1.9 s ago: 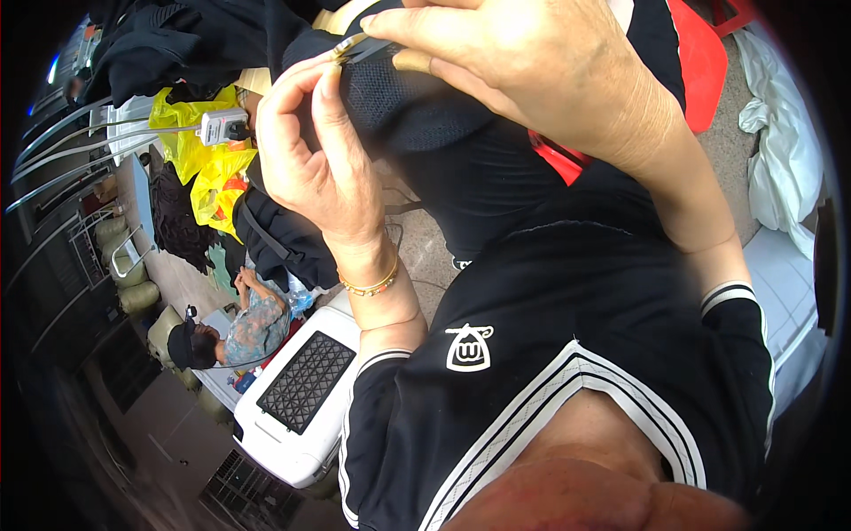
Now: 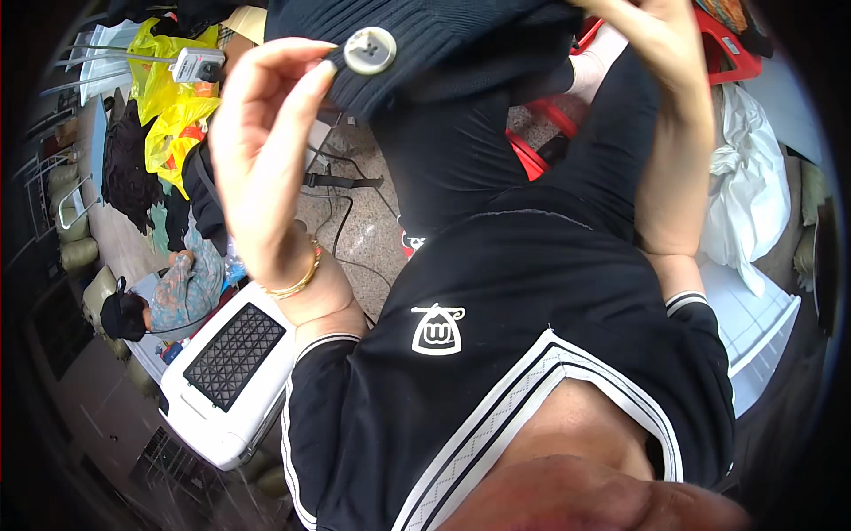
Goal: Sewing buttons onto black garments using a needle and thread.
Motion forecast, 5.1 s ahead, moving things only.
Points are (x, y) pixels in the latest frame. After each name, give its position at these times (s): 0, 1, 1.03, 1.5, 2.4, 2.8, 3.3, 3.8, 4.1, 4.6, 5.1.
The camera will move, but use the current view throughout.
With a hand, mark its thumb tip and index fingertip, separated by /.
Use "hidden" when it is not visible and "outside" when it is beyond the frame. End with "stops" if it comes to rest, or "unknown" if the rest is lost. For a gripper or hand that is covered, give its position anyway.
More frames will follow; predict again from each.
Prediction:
metal thread snips: hidden (424, 85) (422, 86) (426, 89) (460, 86) (571, 110) (499, 21) outside (509, 3) (506, 3) outside
black knit buttoned cardigan: (432, 46) (336, 75) (335, 79) (340, 113) (404, 116) (472, 136) (470, 61) (478, 24) (475, 43) (465, 43) (495, 33)
left hand: (322, 74)/(315, 49) (376, 111)/(363, 98) (374, 115)/(361, 102) (362, 131)/(353, 129) (387, 118)/(383, 116) (429, 103)/(426, 102) (396, 14)/(390, 6) outside (379, 17)/outside (410, 26)/(403, 11) outside
right hand: outside (399, 108)/(366, 71) (399, 110)/(369, 73) (388, 119)/(373, 91) (443, 105)/(417, 80) (503, 122)/(485, 66) (514, 37)/outside (520, 0)/outside (518, 20)/outside (512, 17)/outside (541, 11)/outside

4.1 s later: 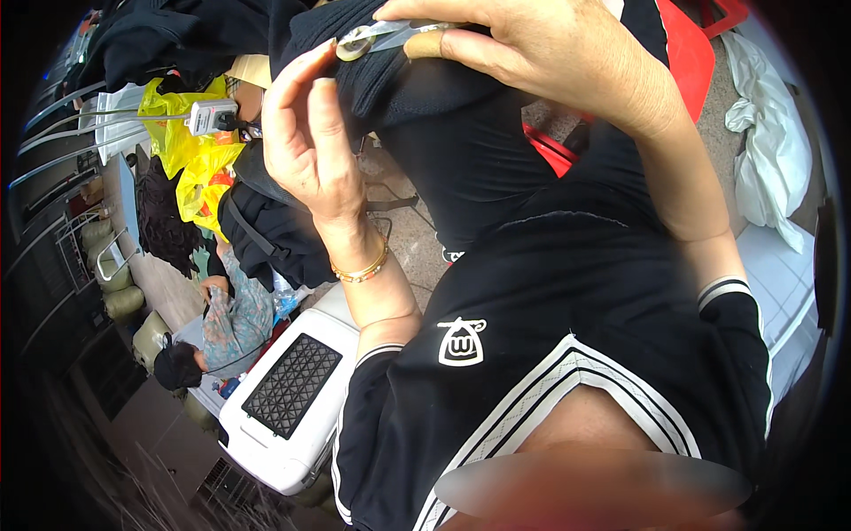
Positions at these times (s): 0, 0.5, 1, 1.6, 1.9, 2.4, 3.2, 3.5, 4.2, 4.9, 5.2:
metal thread snips: (406, 31) (406, 30) (420, 11) outside (431, 1) (426, 8) (401, 10) (399, 0) outside outside outside
black knit buttoned cardigan: (399, 77) (394, 79) (410, 62) (400, 61) (407, 59) (395, 61) (391, 58) (368, 56) (382, 53) (367, 56) (372, 53)
left hand: (314, 79)/(310, 51) (350, 73)/(337, 63) (326, 42)/(316, 39) (189, 129)/(191, 125) (395, 62)/(340, 44) (350, 57)/(340, 50) (340, 52)/(331, 45) (313, 59)/(304, 52) (295, 50)/(293, 51) (316, 45)/(307, 28) (322, 32)/(314, 19)
right hand: (422, 44)/(401, 5) (417, 41)/(399, 7) (438, 25)/outside (451, 15)/outside (449, 17)/outside (423, 30)/outside (385, 33)/outside (378, 31)/outside (387, 28)/outside (375, 28)/outside (375, 23)/outside

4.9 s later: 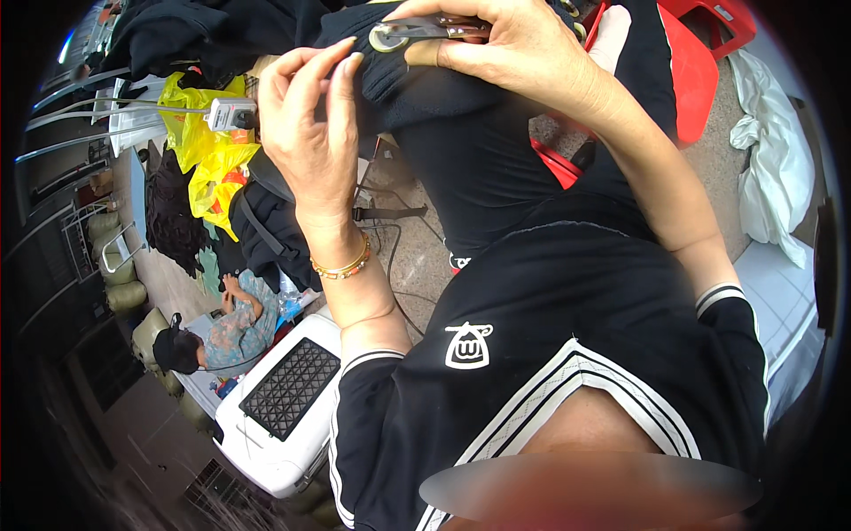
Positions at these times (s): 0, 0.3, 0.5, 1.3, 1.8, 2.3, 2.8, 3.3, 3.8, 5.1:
metal thread snips: (436, 28) (439, 27) (443, 23) (441, 11) outside outside outside outside outside outside
black knit buttoned cardigan: (406, 80) (409, 76) (411, 74) (415, 70) (427, 64) (424, 59) (427, 59) (437, 50) (460, 39) (467, 28)
left hand: (355, 62)/(348, 45) (361, 50)/(354, 37) (357, 42)/(349, 34) (363, 58)/(345, 38) (365, 41)/(360, 32) (332, 35)/(332, 29) (372, 34)/(361, 17) (385, 18)/(368, 7) (393, 2)/outside outside
right hand: (414, 54)/(391, 20) (416, 50)/(394, 13) (414, 48)/(385, 10) (412, 39)/(386, 5) (409, 22)/outside (404, 23)/outside (406, 13)/outside outside outside outside

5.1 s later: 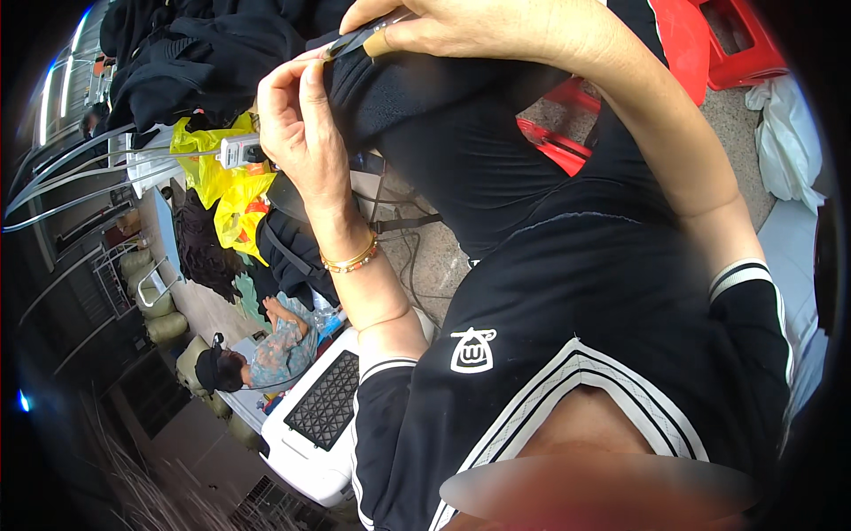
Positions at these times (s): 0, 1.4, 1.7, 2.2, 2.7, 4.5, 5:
metal thread snips: (366, 35) (340, 40) (330, 42) outside outside (726, 88) (717, 83)
black knit buttoned cardigan: (399, 90) (397, 87) (388, 89) (413, 47) (403, 171) outside outside
left hand: (316, 63)/(314, 55) (314, 52)/(305, 53) (312, 52)/(304, 54) (351, 75)/(276, 41) (314, 364)/(304, 337) unknown
right hand: (374, 36)/(368, 20) (356, 26)/(360, 16) (358, 31)/(363, 19) outside outside (713, 83)/(694, 62) (705, 80)/(687, 64)

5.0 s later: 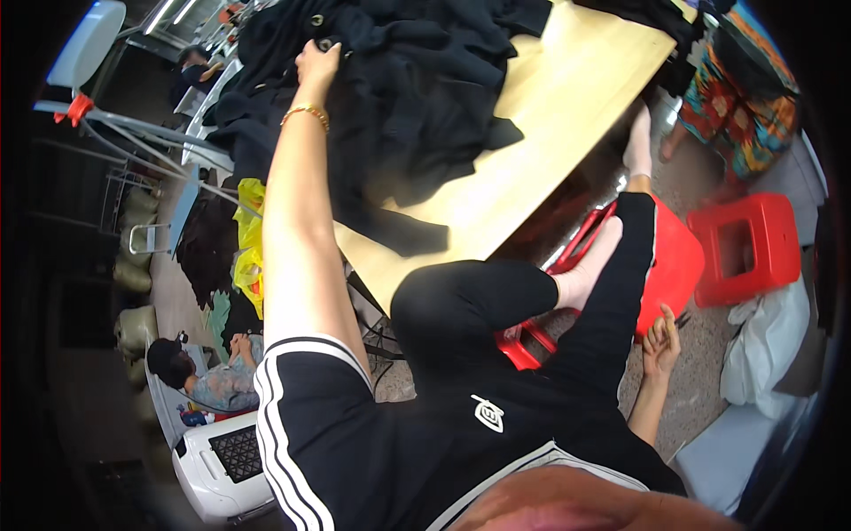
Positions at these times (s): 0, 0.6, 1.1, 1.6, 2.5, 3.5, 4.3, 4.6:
metal thread snips: (679, 323) (656, 328) (652, 324) (650, 314) (462, 247) (559, 312) (450, 284) (440, 275)
black knit buttoned cardigan: hidden (391, 92) (395, 79) (398, 121) (452, 252) (497, 287) (490, 298) (499, 287)
left hand: (341, 43)/(312, 40) (335, 13)/outside (345, 34)/(320, 25) (338, 161)/(318, 136) (468, 408)/(471, 402) (401, 325)/(382, 264) (390, 295)/(397, 271) (392, 289)/(399, 264)
right hand: (669, 319)/(661, 304) (639, 320)/(635, 316) (634, 315)/(634, 312) (629, 308)/(630, 304) (434, 269)/(440, 260) (515, 336)/(514, 329) (453, 296)/(437, 264) (449, 289)/(427, 258)

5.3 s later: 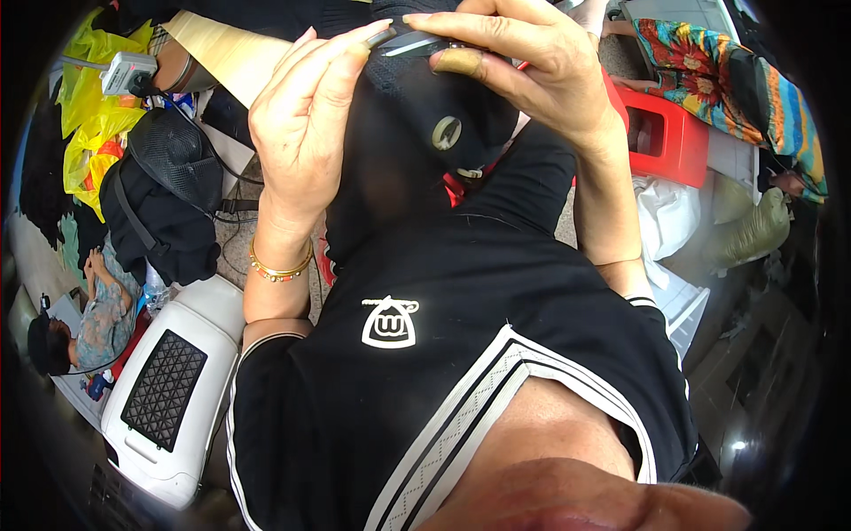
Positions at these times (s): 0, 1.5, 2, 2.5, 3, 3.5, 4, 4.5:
metal thread snips: (428, 41) (424, 44) (414, 47) (437, 62) (456, 75) (457, 118) (437, 109) (436, 104)
black knit buttoned cardigan: (425, 100) (425, 101) (430, 105) (387, 98) (412, 107) (394, 110) (388, 119) (394, 120)
left hand: (355, 55)/(375, 30) (345, 52)/(370, 28) (351, 53)/(370, 28) (251, 88)/(255, 63) (344, 94)/(331, 47) (364, 125)/(363, 96) (345, 113)/(348, 93) (360, 112)/(359, 92)
right hand: (443, 60)/(421, 11) (439, 60)/(414, 13) (433, 60)/(408, 11) (456, 75)/(446, 19) (451, 99)/(448, 51) (456, 139)/(456, 80) (443, 134)/(444, 79) (446, 124)/(446, 82)

